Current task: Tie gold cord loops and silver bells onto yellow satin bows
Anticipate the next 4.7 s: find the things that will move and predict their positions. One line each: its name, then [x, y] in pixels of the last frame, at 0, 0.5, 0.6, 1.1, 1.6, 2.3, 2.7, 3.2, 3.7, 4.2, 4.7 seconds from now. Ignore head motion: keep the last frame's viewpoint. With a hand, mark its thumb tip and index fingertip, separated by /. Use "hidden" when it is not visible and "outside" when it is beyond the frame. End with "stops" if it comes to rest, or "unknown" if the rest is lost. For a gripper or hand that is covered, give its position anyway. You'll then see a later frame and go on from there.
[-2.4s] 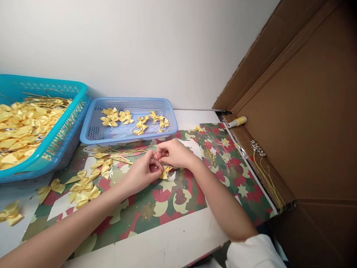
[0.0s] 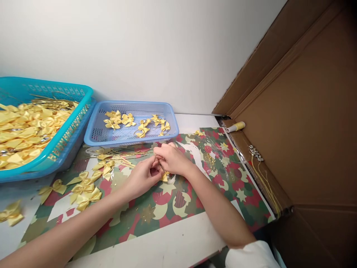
yellow satin bow with gold cord: [165, 176] [167, 173] [168, 174] [170, 174] [170, 174] [171, 174] [171, 174] [170, 174] [171, 169] stops
small thread snips: hidden [178, 162] [183, 164] [184, 156] [176, 173] [174, 173] [174, 173] [181, 166] [184, 165] [189, 163] [178, 179]
left hand: [162, 170]/[157, 172] [163, 172]/[167, 174] [164, 172]/[169, 174] [166, 177]/[167, 176] [167, 176]/[168, 173] [166, 176]/[168, 173] [167, 176]/[169, 173] [165, 171]/[166, 170] [155, 159]/[158, 159] [171, 173]/[170, 167] [166, 170]/[168, 173]
right hand: [160, 159]/[160, 162] [184, 164]/[187, 160] [185, 169]/[186, 165] [193, 156]/[190, 162] [179, 171]/[180, 175] [175, 172]/[180, 176] [175, 172]/[180, 175] [181, 167]/[184, 170] [171, 170]/[174, 170] [170, 166]/[175, 164] [173, 169]/[171, 168]

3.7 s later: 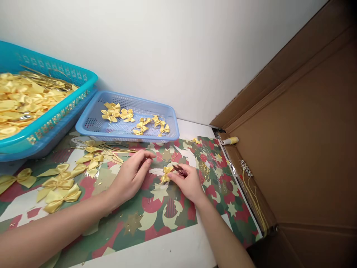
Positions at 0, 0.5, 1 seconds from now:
small thread snips: [180, 170] [187, 169] [173, 184]
left hand: [152, 160]/[155, 161] [168, 176]/[167, 171] [163, 173]/[164, 176]

